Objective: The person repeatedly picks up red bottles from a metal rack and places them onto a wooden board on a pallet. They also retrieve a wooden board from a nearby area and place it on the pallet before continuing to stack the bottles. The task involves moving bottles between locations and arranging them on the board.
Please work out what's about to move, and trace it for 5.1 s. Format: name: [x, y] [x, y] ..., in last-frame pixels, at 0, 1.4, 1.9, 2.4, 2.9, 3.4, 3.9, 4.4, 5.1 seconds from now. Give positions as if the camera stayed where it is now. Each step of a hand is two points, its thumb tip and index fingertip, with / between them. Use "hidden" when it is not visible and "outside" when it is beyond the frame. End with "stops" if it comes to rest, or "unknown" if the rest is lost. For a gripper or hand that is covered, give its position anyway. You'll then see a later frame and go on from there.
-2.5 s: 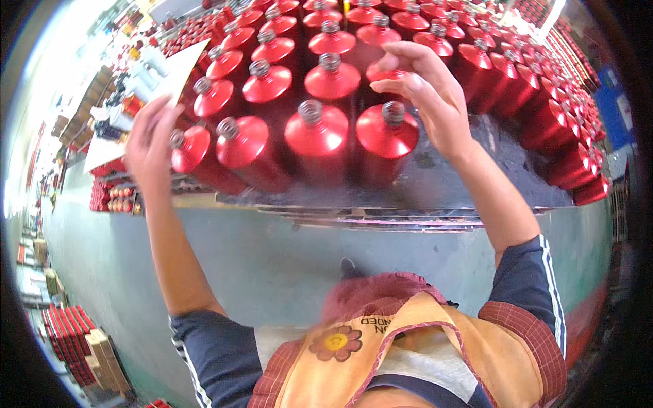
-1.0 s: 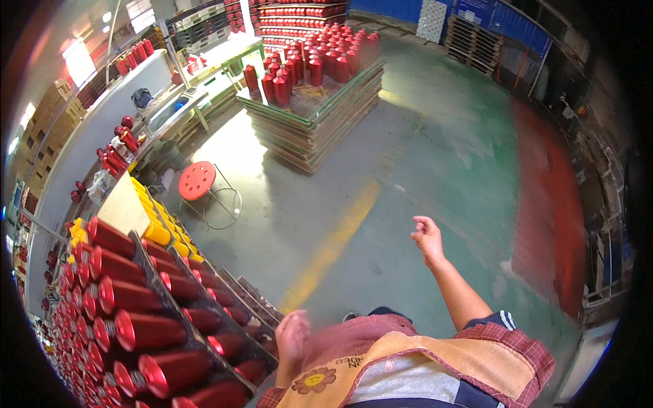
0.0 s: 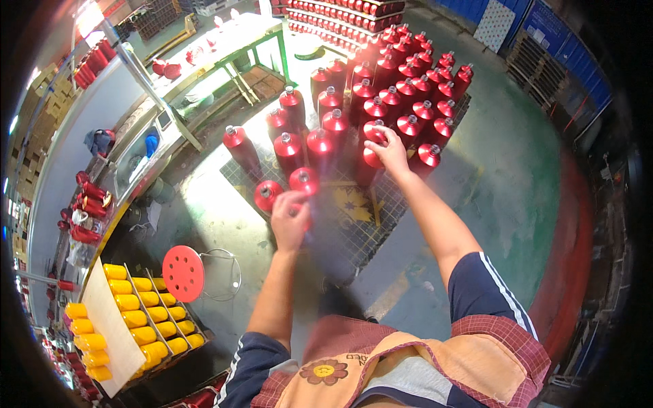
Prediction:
red metallic bottle: [269, 199] outside hidden hidden hidden hidden hidden hidden hidden
red metallic bottle: [304, 188] outside outside hidden hidden hidden hidden hidden hidden
red metallic bottle: [373, 137] [387, 388] outside outside hidden hidden hidden hidden hidden
red metallic bottle: [369, 165] [421, 392] outside hidden hidden hidden hidden hidden hidden
left hand: [307, 205]/[304, 196] outside outside unknown
right hand: [367, 143]/[375, 127] [403, 401]/[395, 400] outside unknown

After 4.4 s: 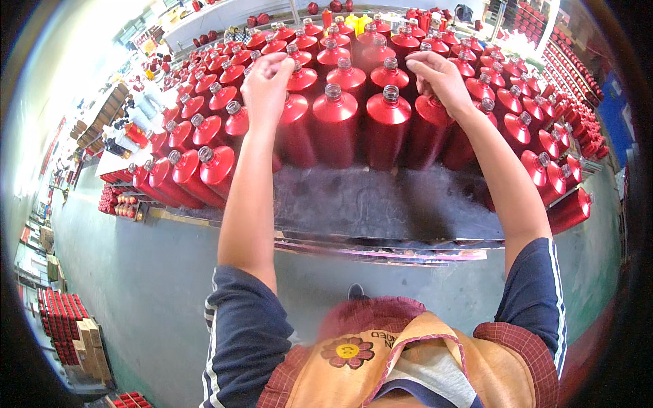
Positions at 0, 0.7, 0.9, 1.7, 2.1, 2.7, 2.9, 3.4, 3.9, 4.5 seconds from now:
red metallic bottle: [295, 128] [292, 124] [290, 124] [333, 125] stops
red metallic bottle: [431, 128] [431, 128] [431, 126] [472, 131] stops
left hand: [290, 59]/[284, 57] [317, 148]/[274, 141] [314, 145]/[274, 143] [356, 182]/[335, 168] [422, 188]/[410, 169] [418, 189]/[405, 173] [458, 181]/[439, 166] [542, 146]/[540, 119] [540, 134]/[537, 122] [530, 85]/[518, 67]
right hand: [409, 64]/[407, 62] [424, 176]/[449, 150] [419, 174]/[441, 151] [420, 172]/[433, 156] [451, 220]/[453, 195] [561, 272]/[560, 256] [573, 258]/[572, 248] [576, 151]/[570, 129] [551, 130]/[546, 124] [577, 129]/[575, 114]

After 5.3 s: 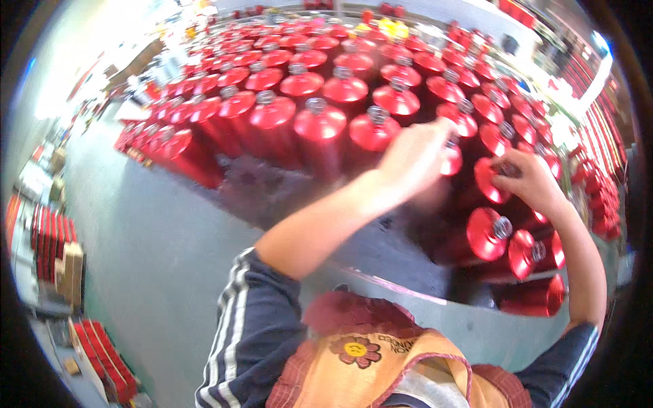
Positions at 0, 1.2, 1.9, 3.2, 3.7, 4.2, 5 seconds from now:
red metallic bottle: [513, 257] [513, 257] [513, 257] [513, 257] [513, 257] [513, 252] [510, 242]
red metallic bottle: [443, 163] [428, 163] [428, 163] [492, 182] [501, 192] stops
left hand: [451, 153]/[451, 133] [201, 107]/[212, 96] [316, 146]/[345, 91] [498, 172]/[505, 157] [519, 191]/[530, 164] [532, 249]/[536, 236] [452, 258]/[450, 196]
right hand: [497, 182]/[498, 167] [547, 214]/[555, 171] [554, 298]/[572, 265] [512, 319]/[546, 293] [506, 306]/[535, 289] stops

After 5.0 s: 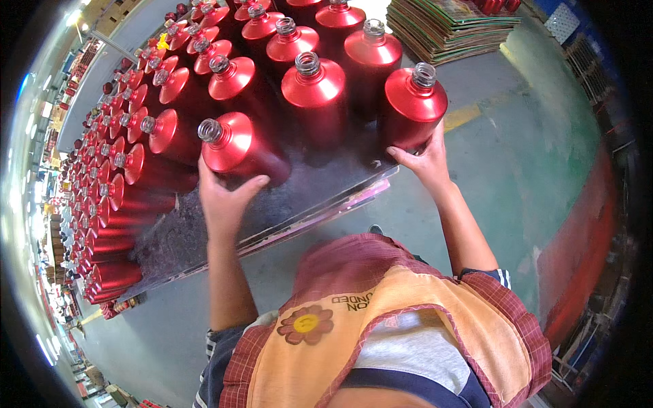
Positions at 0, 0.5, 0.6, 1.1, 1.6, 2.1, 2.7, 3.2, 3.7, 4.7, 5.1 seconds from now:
red metallic bottle: [243, 151] [288, 164] [295, 163] [342, 152] [347, 145] [336, 161] [343, 160] stops
red metallic bottle: [412, 110] [408, 120] [408, 120] [408, 120] [408, 120] [404, 117] stops
left hand: [262, 177]/[212, 139] [320, 195]/[279, 149] [330, 197]/[290, 149] [376, 187]/[331, 131] [373, 200]/[313, 150] [360, 206]/[336, 180] [431, 185]/[413, 176] [412, 56]/[405, 52] outside outside outside
right hand: [389, 151]/[421, 103] [320, 98]/[324, 59] [303, 82]/[314, 59] [328, 61]/[323, 35] [442, 149]/[438, 115] [416, 160]/[403, 115] [466, 107]/[445, 85] [466, 53]/[454, 45] [477, 13]/[477, 12] outside outside

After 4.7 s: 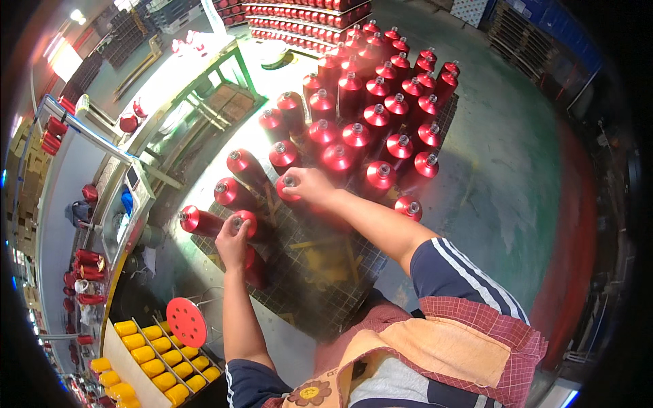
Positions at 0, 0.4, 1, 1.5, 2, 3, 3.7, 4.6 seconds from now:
red metallic bottle: [252, 265] [251, 301] outside outside hidden hidden hidden hidden
red metallic bottle: [248, 225] [250, 279] outside hidden hidden hidden hidden hidden
red metallic bottle: [293, 191] [303, 240] outside outside hidden hidden hidden hidden
red metallic bottle: hidden [340, 251] outside outside outside hidden hidden hidden
left hand: [249, 220]/[239, 215] [258, 284]/[254, 279] outside unknown
right hand: [285, 193]/[285, 181] [311, 255]/[308, 244] outside outside unknown

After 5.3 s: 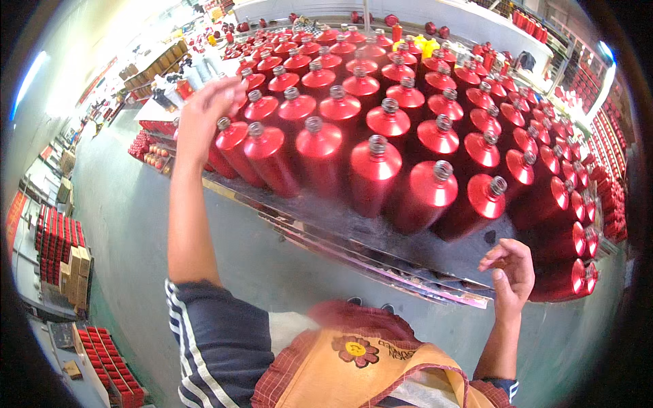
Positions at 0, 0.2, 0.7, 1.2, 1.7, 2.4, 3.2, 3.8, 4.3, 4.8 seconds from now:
red metallic bottle: [373, 175] [373, 175] [373, 175] [375, 174] [377, 173] [398, 172] hidden hidden hidden hidden
red metallic bottle: [475, 207] [475, 207] [475, 207] [475, 207] [478, 203] [489, 208] hidden hidden hidden hidden
left hand: [231, 91]/[239, 80] [234, 149]/[224, 133] [307, 177]/[263, 168] [292, 187]/[261, 173] [381, 159]/[379, 134] [414, 177]/[423, 140] [578, 334]/[575, 335] [605, 237]/[604, 237] [597, 166]/[594, 163] [589, 151]/[588, 148]
right hand: [490, 270]/[501, 236] [415, 240]/[423, 184] [315, 135]/[322, 121] [334, 150]/[338, 129] [478, 189]/[486, 173] [473, 206]/[498, 184] [581, 339]/[584, 331] [615, 265]/[616, 261] [615, 194]/[616, 192] [603, 176]/[603, 175]

